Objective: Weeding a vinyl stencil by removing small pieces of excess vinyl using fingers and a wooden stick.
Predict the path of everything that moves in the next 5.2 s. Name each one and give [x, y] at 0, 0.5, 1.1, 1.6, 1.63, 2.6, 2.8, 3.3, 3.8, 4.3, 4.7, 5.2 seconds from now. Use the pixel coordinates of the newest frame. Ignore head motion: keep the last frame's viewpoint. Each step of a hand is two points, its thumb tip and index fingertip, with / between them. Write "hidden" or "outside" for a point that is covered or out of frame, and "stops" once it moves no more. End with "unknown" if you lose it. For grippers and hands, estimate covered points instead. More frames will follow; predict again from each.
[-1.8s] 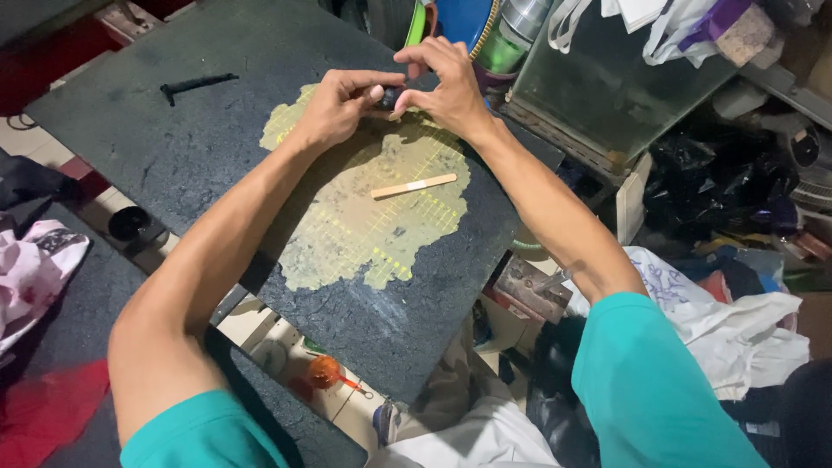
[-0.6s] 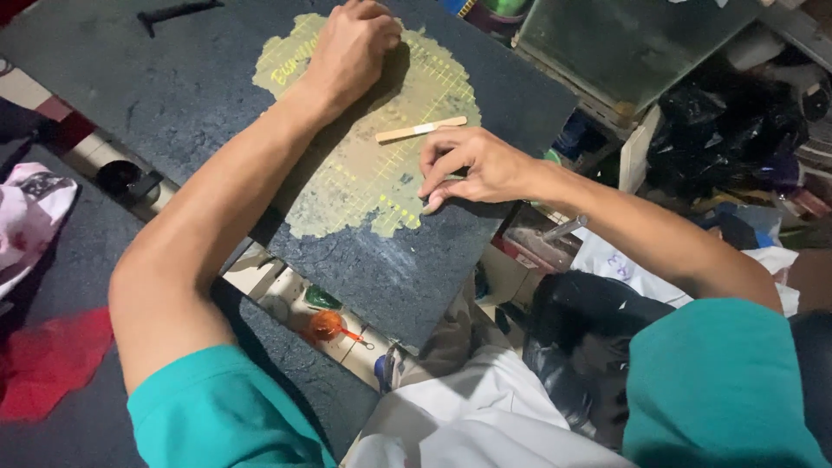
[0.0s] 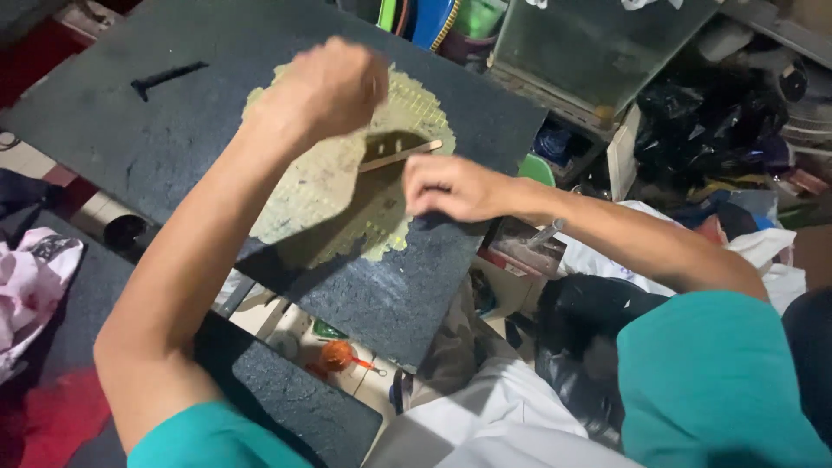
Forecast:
wooden popsicle stick: [400, 156] [391, 155] [399, 126] [434, 115] [434, 115] [448, 182] [421, 197] [410, 205] [416, 209] [438, 180] [455, 156] [467, 162]
left hand: [349, 83]/[352, 110] [368, 157]/[355, 158] [397, 109]/[397, 104] [419, 117]/[422, 110] [420, 119]/[424, 112] [413, 150]/[419, 140] [405, 140]/[411, 130] [400, 138]/[406, 130] [398, 139]/[404, 131] [398, 126]/[406, 117] [408, 131]/[407, 131] [375, 168]/[381, 159]
right hand: [415, 206]/[417, 210] [404, 153]/[406, 148] [407, 140]/[411, 143] [442, 126]/[424, 109] [442, 126]/[426, 109] [439, 186]/[436, 186] [420, 194]/[413, 198] [408, 194]/[404, 207] [431, 182]/[410, 213] [450, 193]/[403, 211] [435, 188]/[392, 215] [436, 193]/[412, 217]

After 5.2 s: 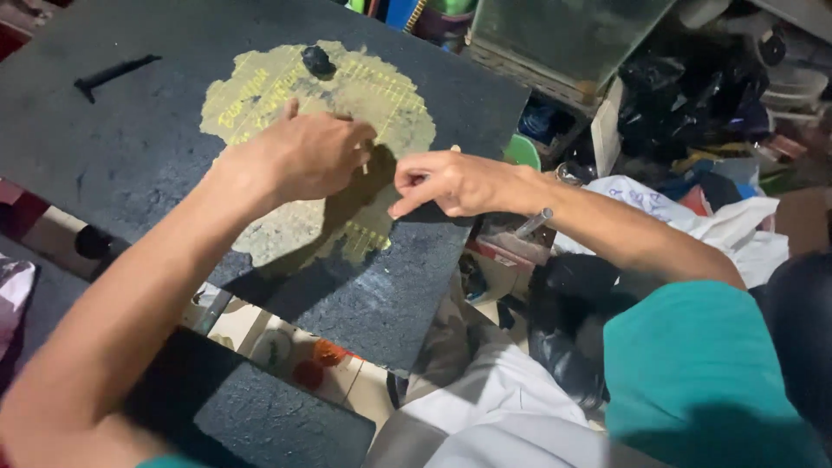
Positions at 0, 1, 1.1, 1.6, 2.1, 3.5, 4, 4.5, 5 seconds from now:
wooden popsicle stick: [452, 152] [392, 181] [397, 177] [409, 157] stops
black ball of vinyl scraps: [316, 60] [316, 60] [316, 60] [316, 60] [317, 32] hidden hidden [385, 226] [382, 224]
left hand: [355, 163]/[361, 153] [395, 226]/[393, 222] [398, 231]/[394, 230] [248, 81]/[251, 53] [267, 57]/[237, 35] [223, 35]/[240, 40] unknown
right hand: [422, 188]/[397, 215] [416, 159]/[392, 180] [415, 153]/[386, 169] [345, 87]/[321, 44] [297, 48]/[283, 1] [360, 42]/[352, 53] [391, 214]/[370, 206] [380, 253]/[359, 239] [368, 263]/[365, 252]

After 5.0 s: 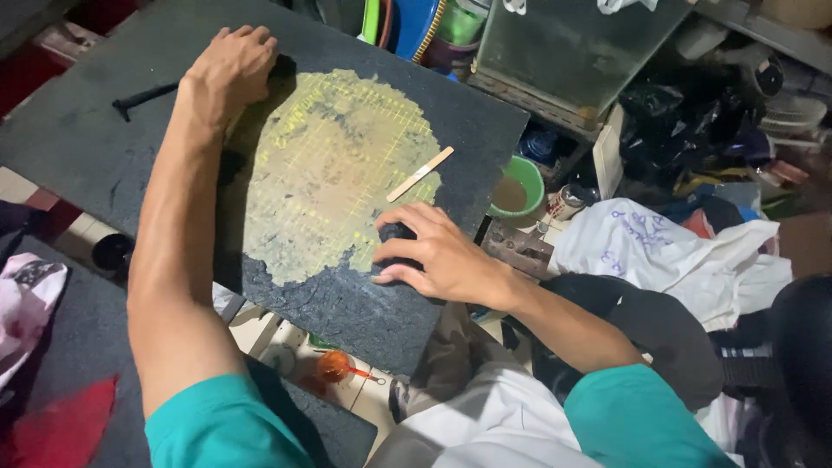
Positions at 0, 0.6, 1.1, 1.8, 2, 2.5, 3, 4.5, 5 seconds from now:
black ball of vinyl scraps: [395, 238] [394, 228] [404, 235] [420, 93] [406, 84] [364, 78] [357, 74] [370, 51] [366, 57]
left hand: [266, 75]/[270, 50] [259, 76]/[260, 48] [258, 55]/[268, 55] [261, 66]/[269, 52] [258, 65]/[260, 60] [252, 53]/[254, 56] [268, 57]/[270, 61] [367, 32]/[368, 40] [367, 37]/[360, 50]
right hand: [382, 274]/[379, 264] [381, 249]/[379, 257] [389, 236]/[374, 225] [393, 124]/[392, 74] [384, 103]/[380, 73] [353, 91]/[346, 58] [346, 82]/[343, 58] [384, 58]/[365, 12] [365, 64]/[364, 39]

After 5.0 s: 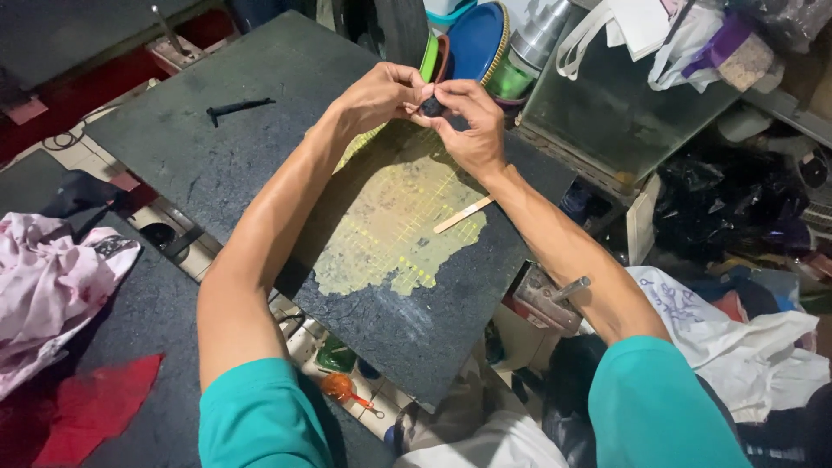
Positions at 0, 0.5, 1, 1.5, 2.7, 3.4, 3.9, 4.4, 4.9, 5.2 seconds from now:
wooden popsicle stick: [464, 214] [464, 214] [464, 214] [469, 207] [431, 169] stops
black ball of vinyl scraps: [432, 107] [441, 105] [440, 106] [447, 111] [451, 196] [463, 201] [447, 206] stops
left hand: [435, 90]/[427, 100] [452, 86]/[444, 91] [427, 82]/[419, 100] [457, 219]/[450, 202] [437, 277]/[457, 245] [493, 347]/[467, 285] [466, 337]/[435, 278] [420, 326]/[406, 285] [404, 310]/[400, 302] [404, 307]/[400, 299]
right hand: [429, 112]/[433, 93] [429, 111]/[445, 100] [428, 110]/[447, 105] [431, 122]/[452, 105] [477, 211]/[455, 191] [453, 210]/[453, 186] [469, 218]/[446, 203] [458, 285]/[436, 273] [459, 282]/[432, 273] [439, 290]/[424, 281]

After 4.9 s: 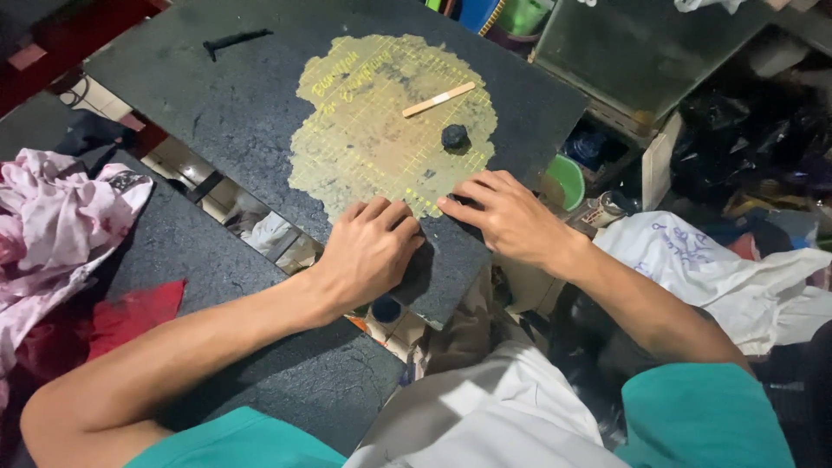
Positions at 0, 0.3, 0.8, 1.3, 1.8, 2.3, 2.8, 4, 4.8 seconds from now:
left hand: [414, 240]/[410, 233] [414, 237]/[409, 229] [403, 213]/[408, 209] [414, 215]/[416, 219] [417, 220]/[413, 210] [409, 221]/[415, 217] [422, 215]/[419, 215] [421, 219]/[419, 210] [413, 235]/[418, 224]
right hand: [468, 211]/[441, 203] [448, 219]/[433, 212] [431, 211]/[434, 219] [447, 206]/[439, 210] [450, 214]/[439, 227] [444, 212]/[446, 227] [447, 220]/[437, 221] [441, 214]/[443, 221] [450, 213]/[446, 222]

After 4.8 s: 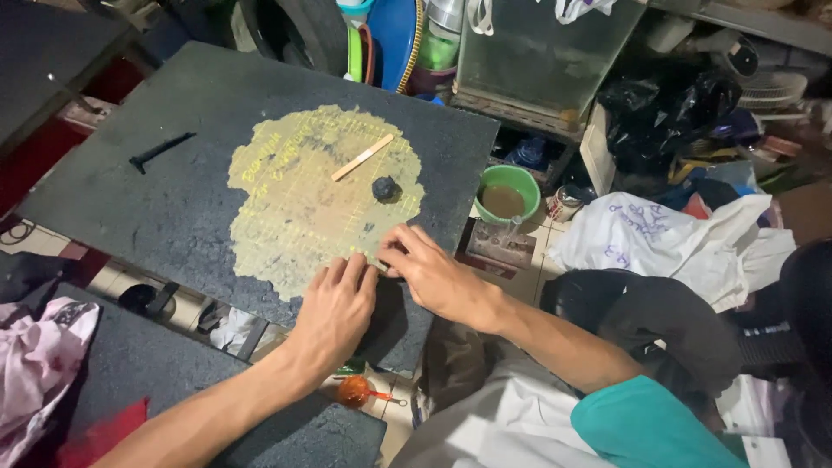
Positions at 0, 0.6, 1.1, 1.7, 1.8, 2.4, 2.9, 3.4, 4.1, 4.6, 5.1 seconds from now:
left hand: [366, 290]/[368, 278] [365, 282]/[366, 267] [366, 276]/[364, 268] [361, 269]/[365, 267] [363, 272]/[367, 266] [368, 272]/[364, 267] [360, 273]/[365, 274] [320, 229]/[330, 225] [323, 230]/[333, 225] [327, 232]/[334, 225] [330, 233]/[337, 228]
right hand: [389, 263]/[389, 271] [379, 263]/[383, 268] [377, 275]/[388, 268] [392, 256]/[395, 270] [391, 257]/[395, 271] [396, 260]/[385, 260] [381, 272]/[377, 268] [366, 274]/[368, 275] [374, 265]/[379, 267] [364, 278]/[371, 273] [375, 269]/[384, 272]

